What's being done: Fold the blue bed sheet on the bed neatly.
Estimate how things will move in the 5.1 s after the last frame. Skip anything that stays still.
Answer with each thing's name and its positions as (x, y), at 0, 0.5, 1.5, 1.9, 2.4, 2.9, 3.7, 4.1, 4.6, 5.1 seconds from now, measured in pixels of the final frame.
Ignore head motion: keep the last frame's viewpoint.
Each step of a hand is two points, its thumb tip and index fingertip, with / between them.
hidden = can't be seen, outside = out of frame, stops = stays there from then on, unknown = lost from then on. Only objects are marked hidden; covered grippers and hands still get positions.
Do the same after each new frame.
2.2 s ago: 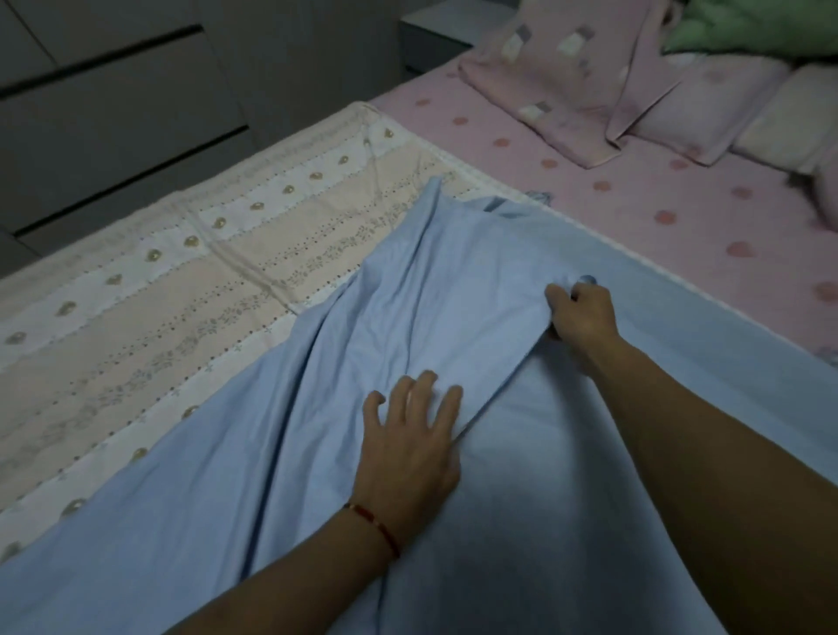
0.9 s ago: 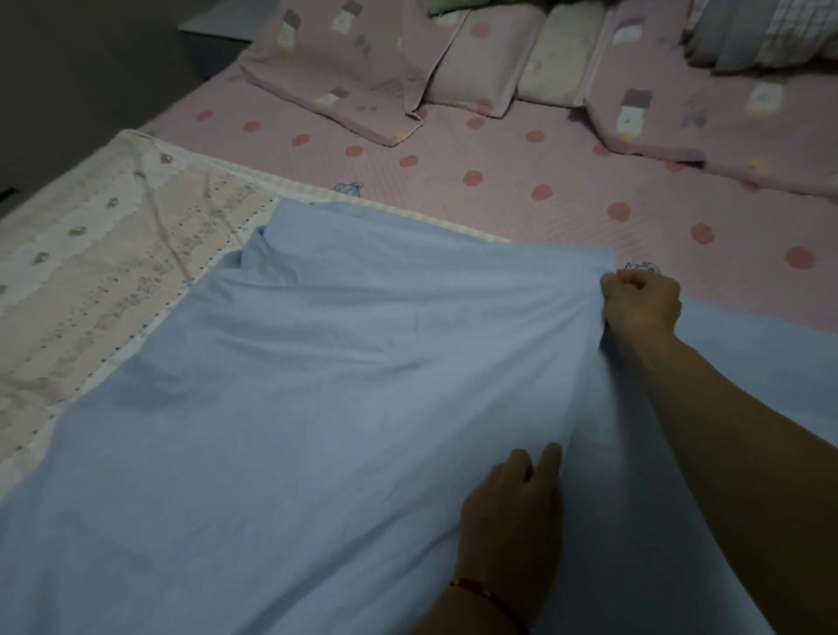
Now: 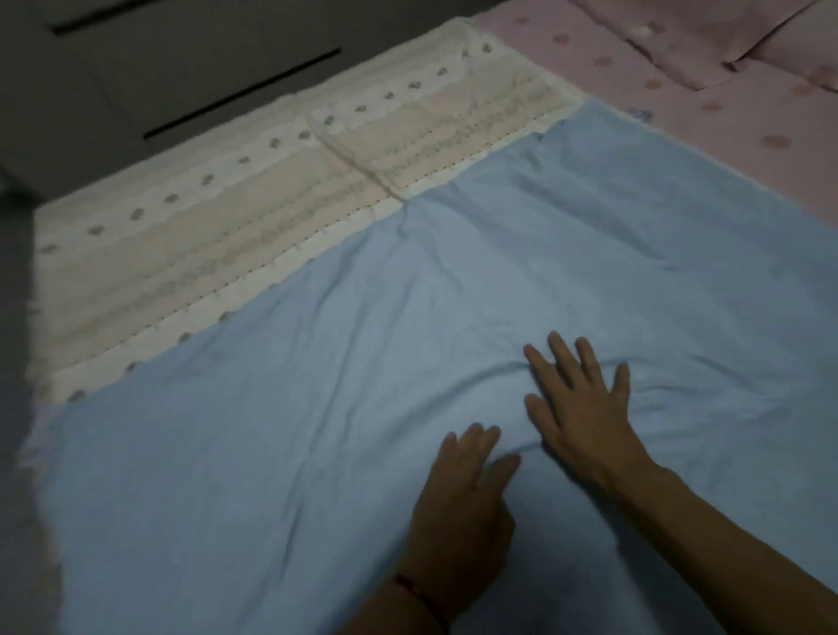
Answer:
light blue bed sheet: (458, 393) (507, 364) (507, 364) (507, 364) (507, 364) (507, 364) (522, 323) (555, 312) (570, 314) (567, 331)
left hand: (493, 502)/(512, 460) outside outside (401, 634)/(409, 555) (491, 274)/(492, 238) (525, 232)/(531, 199) (500, 129)/(504, 110) (498, 142)/(500, 120) stops
right hand: (534, 396)/(534, 350) (450, 470)/(446, 414) outside (610, 467)/(610, 411) (560, 280)/(579, 250) (596, 173)/(599, 181) (576, 108)/(591, 137) (596, 89)/(599, 97) (604, 112)/(604, 97) (689, 139)/(685, 148)

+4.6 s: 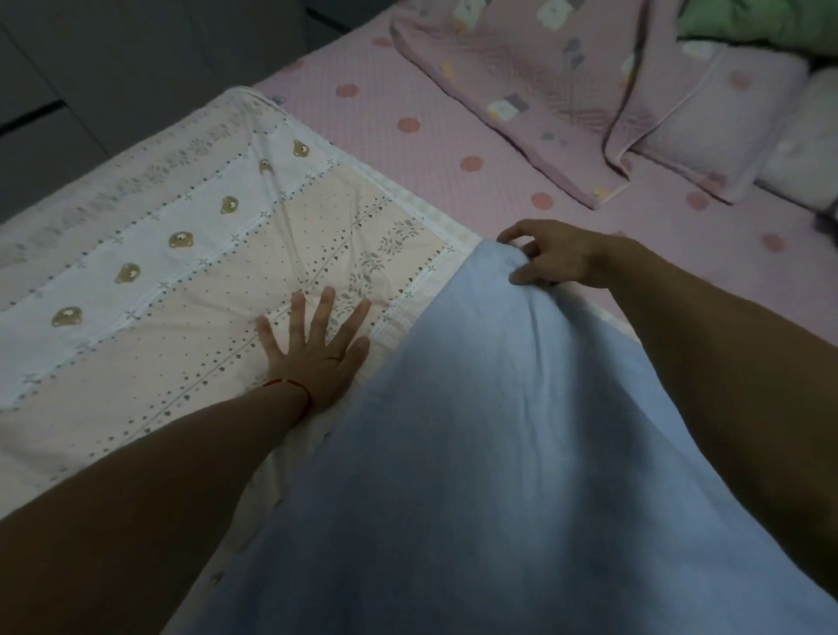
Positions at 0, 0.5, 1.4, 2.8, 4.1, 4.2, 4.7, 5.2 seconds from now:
light blue bed sheet: (498, 471) (501, 504) (484, 477) (567, 579) stops
left hand: (365, 335)/(361, 298) (363, 337)/(361, 299) (364, 336)/(363, 298) (560, 490)/(552, 425) (649, 587)/(636, 506) outside outside outside
right hand: (510, 277)/(501, 242) (641, 339)/(634, 344) (583, 298)/(581, 298) (658, 472)/(691, 440) outside outside outside outside

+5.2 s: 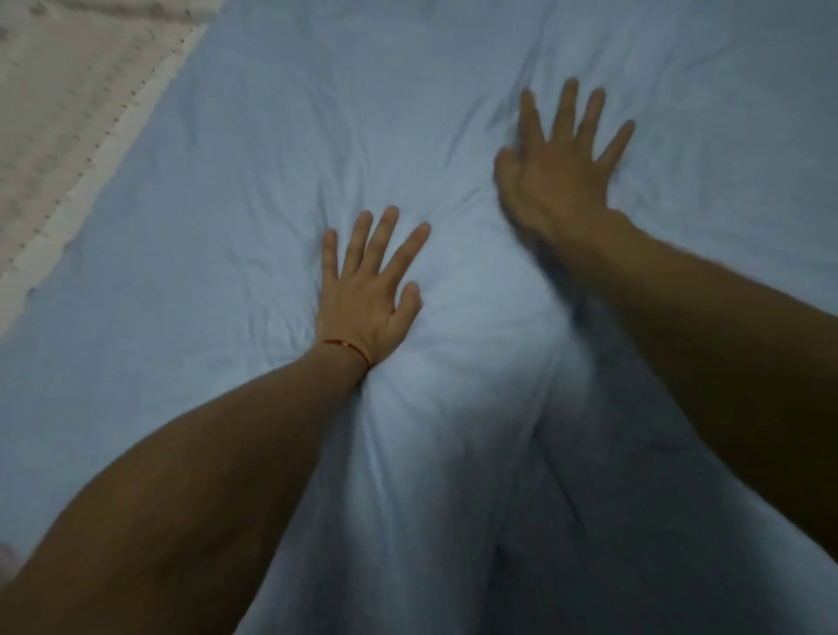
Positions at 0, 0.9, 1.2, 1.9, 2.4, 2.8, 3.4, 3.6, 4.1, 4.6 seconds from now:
light blue bed sheet: (452, 308) (452, 308) outside outside outside outside (300, 355) (318, 302) (31, 357) (173, 379)
left hand: (413, 288)/(419, 235) outside outside outside outside outside (27, 591)/(20, 627) (17, 585)/(39, 599) outside outside
right hand: (508, 148)/(535, 98) outside outside outside unknown

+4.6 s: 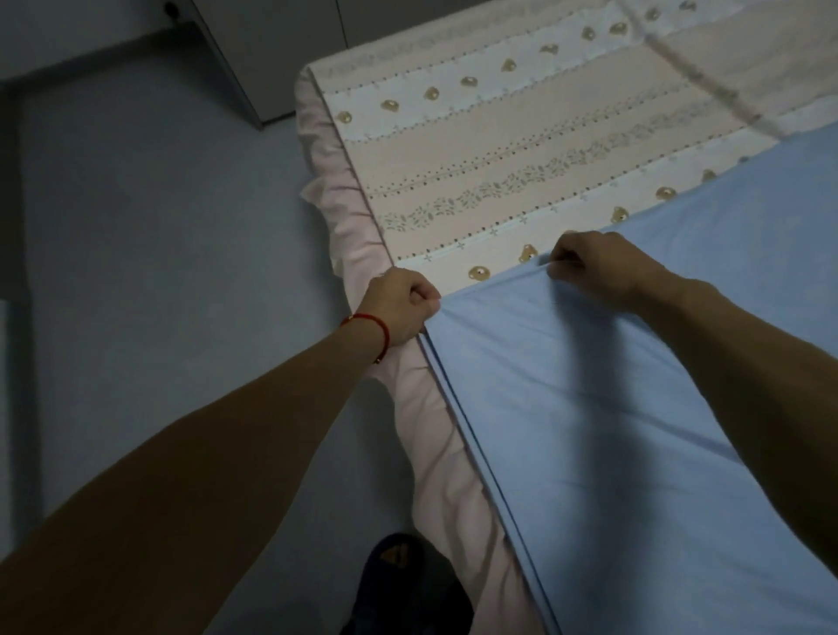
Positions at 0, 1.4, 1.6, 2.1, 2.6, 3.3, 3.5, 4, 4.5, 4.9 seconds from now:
light blue bed sheet: (655, 419) (739, 445) (758, 436) (829, 440) (760, 400) (774, 401) (784, 426) outside stops
left hand: (431, 304)/(434, 309) (455, 397)/(447, 380) (448, 420)/(438, 405) (606, 431)/(629, 345) (574, 627)/(633, 598) outside outside/(631, 620) outside outside outside
right hand: (553, 268)/(556, 268) outside outside outside outside outside outside (448, 65)/(469, 78) outside outside

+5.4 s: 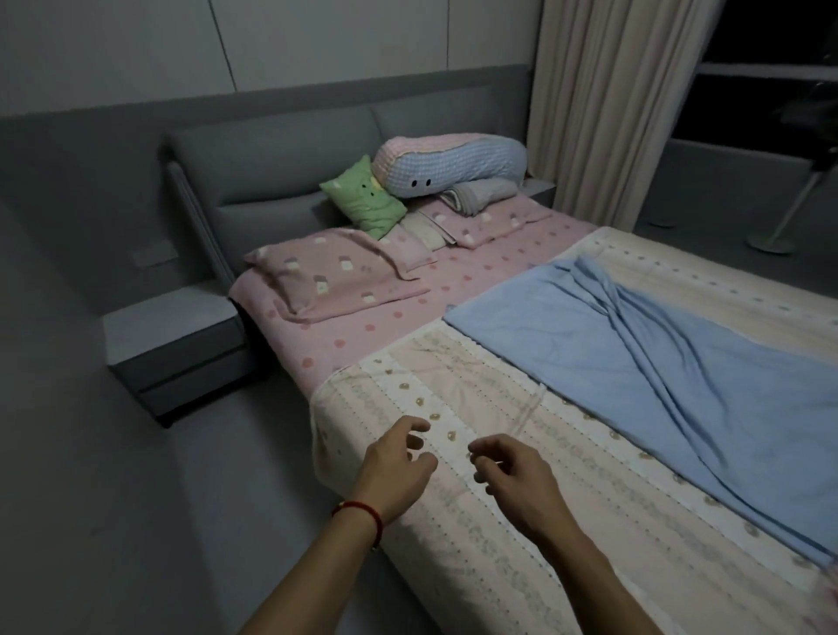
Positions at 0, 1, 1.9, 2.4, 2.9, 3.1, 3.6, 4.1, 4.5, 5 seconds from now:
light blue bed sheet: (668, 360) (668, 360) (668, 360) (668, 360) (668, 360) (668, 360) (610, 342) (595, 330) (593, 315) (594, 304)
left hand: (432, 454)/(433, 428) (389, 227)/(395, 226) (535, 280)/(541, 275) (529, 290)/(538, 284) (528, 291)/(537, 286) (529, 290)/(535, 286) (531, 288)/(536, 284) (529, 290)/(537, 284) (543, 277)/(548, 272) (535, 254)/(540, 267)
right hand: (480, 454)/(467, 445) (422, 241)/(427, 243) (546, 300)/(564, 296) (546, 309)/(565, 301) (545, 309)/(565, 304) (550, 298)/(565, 298) (594, 298)/(603, 300) (620, 259)/(621, 264) (617, 238)/(616, 241) (544, 261)/(549, 267)

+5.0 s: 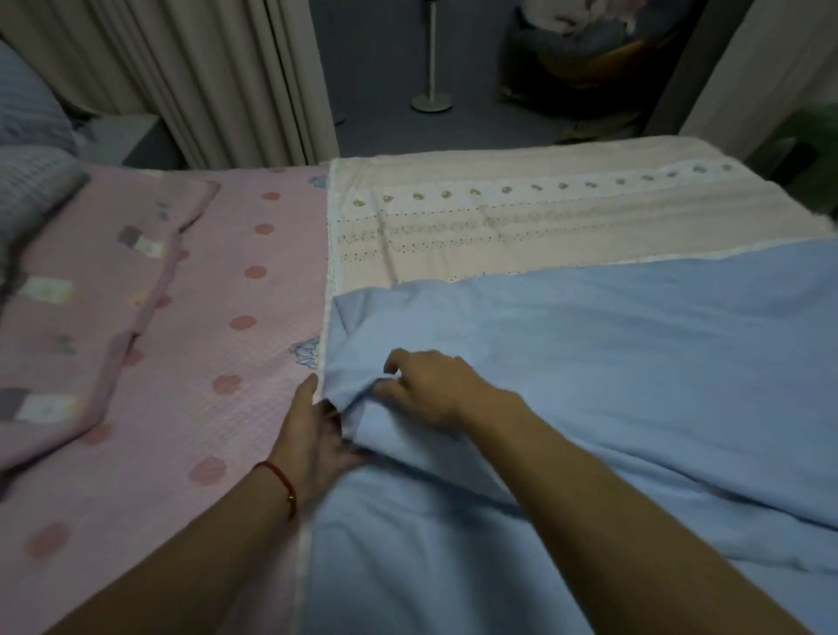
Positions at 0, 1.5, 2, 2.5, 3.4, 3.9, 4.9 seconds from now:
light blue bed sheet: (589, 406) (710, 601) (691, 610) (713, 618) (702, 559) (811, 500) outside
left hand: (327, 373)/(368, 390) outside outside outside outside outside outside
right hand: (377, 381)/(394, 378) outside outside outside outside outside outside

